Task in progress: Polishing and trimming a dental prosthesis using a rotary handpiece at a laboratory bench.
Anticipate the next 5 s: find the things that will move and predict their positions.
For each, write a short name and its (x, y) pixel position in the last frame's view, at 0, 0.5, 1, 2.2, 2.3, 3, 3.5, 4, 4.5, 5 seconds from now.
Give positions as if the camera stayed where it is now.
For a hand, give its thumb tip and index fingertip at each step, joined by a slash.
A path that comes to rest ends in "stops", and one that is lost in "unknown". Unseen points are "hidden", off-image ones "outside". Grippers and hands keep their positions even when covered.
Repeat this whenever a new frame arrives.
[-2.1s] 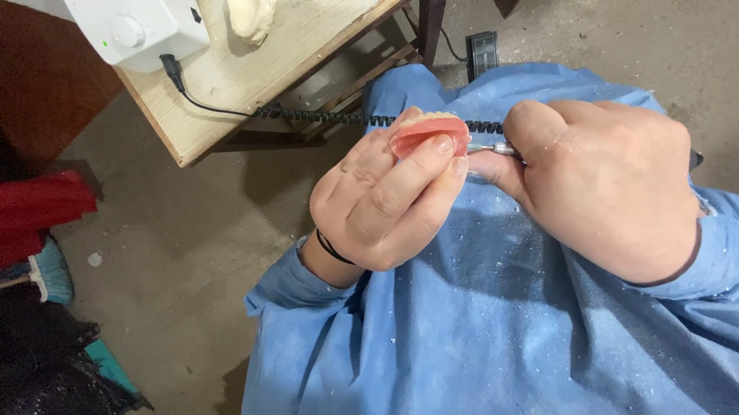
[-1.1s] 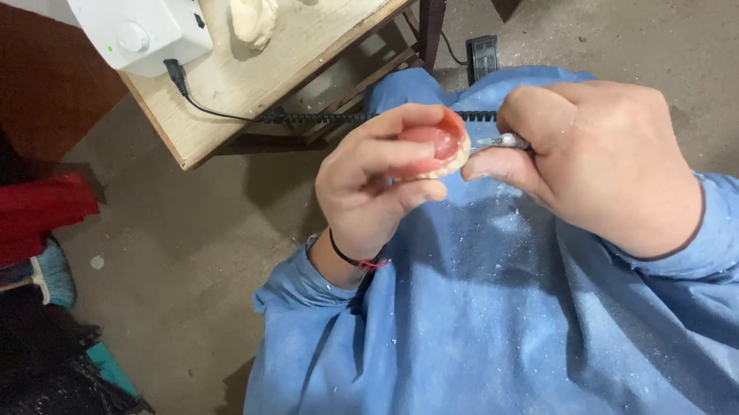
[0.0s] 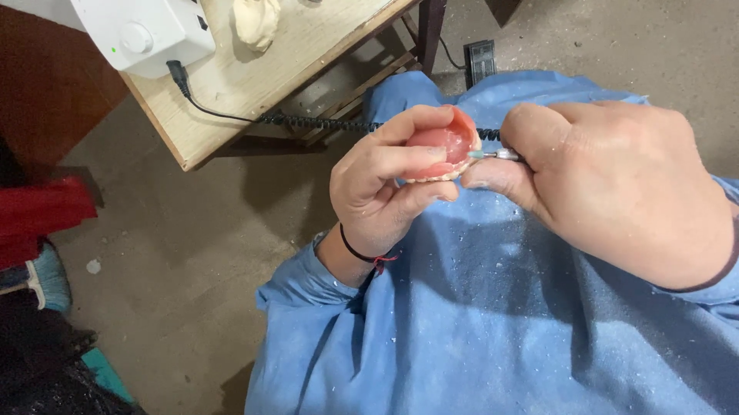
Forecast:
pink denture with white teeth: (448, 146) (447, 144) (450, 141) (456, 143) (456, 141) (451, 154) (444, 164) stops
rotary dental handpiece with coiled cord: (507, 154) (504, 160) (507, 148) (515, 145) (514, 146) (530, 138) (505, 162) stops
left hand: (453, 190)/(438, 163) (452, 188)/(441, 163) (464, 181)/(446, 164) (466, 183)/(454, 174) (466, 182)/(453, 171) (428, 166)/(442, 144) (436, 160)/(456, 145) (438, 152)/(446, 145) (434, 153)/(444, 144) (444, 150)/(448, 143)
right hand: (472, 173)/(559, 163) (466, 172)/(564, 169) (477, 166)/(552, 158) (485, 176)/(553, 154) (484, 173)/(555, 153) (499, 165)/(553, 130) (469, 191)/(552, 147) (467, 191)/(556, 154) stops

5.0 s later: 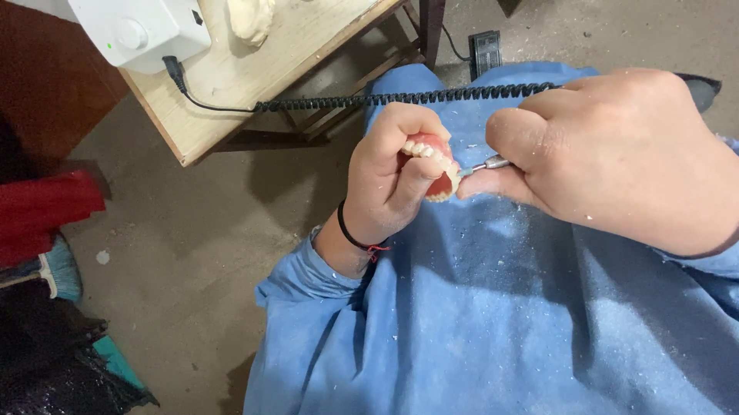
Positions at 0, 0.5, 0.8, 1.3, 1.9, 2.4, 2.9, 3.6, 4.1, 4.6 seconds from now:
rotary dental handpiece with coiled cord: (497, 163) (500, 170) (503, 169) (501, 169) (502, 163) (500, 167) (500, 169) (499, 166) (502, 168) (520, 144)
left hand: (433, 151)/(440, 142) (434, 162)/(448, 144) (427, 185)/(444, 157) (447, 171)/(445, 148) (446, 170)/(447, 134) (445, 169)/(448, 141) (438, 170)/(446, 143) (445, 164)/(447, 141) (443, 162)/(446, 140) (439, 164)/(436, 152)
right hand: (462, 192)/(552, 157) (469, 193)/(547, 157) (467, 194)/(556, 159) (462, 196)/(559, 160) (466, 188)/(565, 156) (466, 188)/(560, 158) (468, 190)/(555, 159) (466, 188)/(554, 159) (465, 194)/(557, 160) (483, 171)/(547, 137)

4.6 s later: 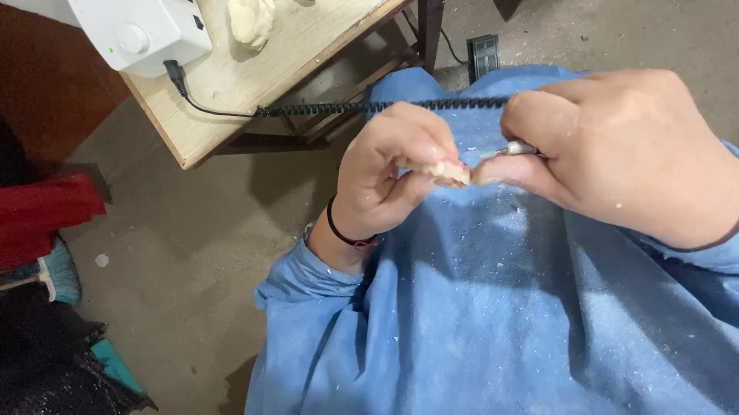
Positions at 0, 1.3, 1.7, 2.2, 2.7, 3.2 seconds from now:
pink denture with white teeth: (445, 169) (437, 162) (434, 160) (438, 160) (431, 165) (428, 159)
rotary dental handpiece with coiled cord: (518, 148) (499, 159) (496, 159) (500, 157) (500, 160) (506, 133)
left hand: (439, 168)/(436, 156) (453, 173)/(445, 142) (451, 170)/(441, 141) (451, 172)/(444, 142) (447, 172)/(435, 148) (433, 174)/(421, 151)
right hand: (482, 174)/(546, 141) (475, 189)/(539, 150) (472, 186)/(531, 147) (472, 188)/(550, 144) (472, 193)/(545, 143) (472, 159)/(525, 134)

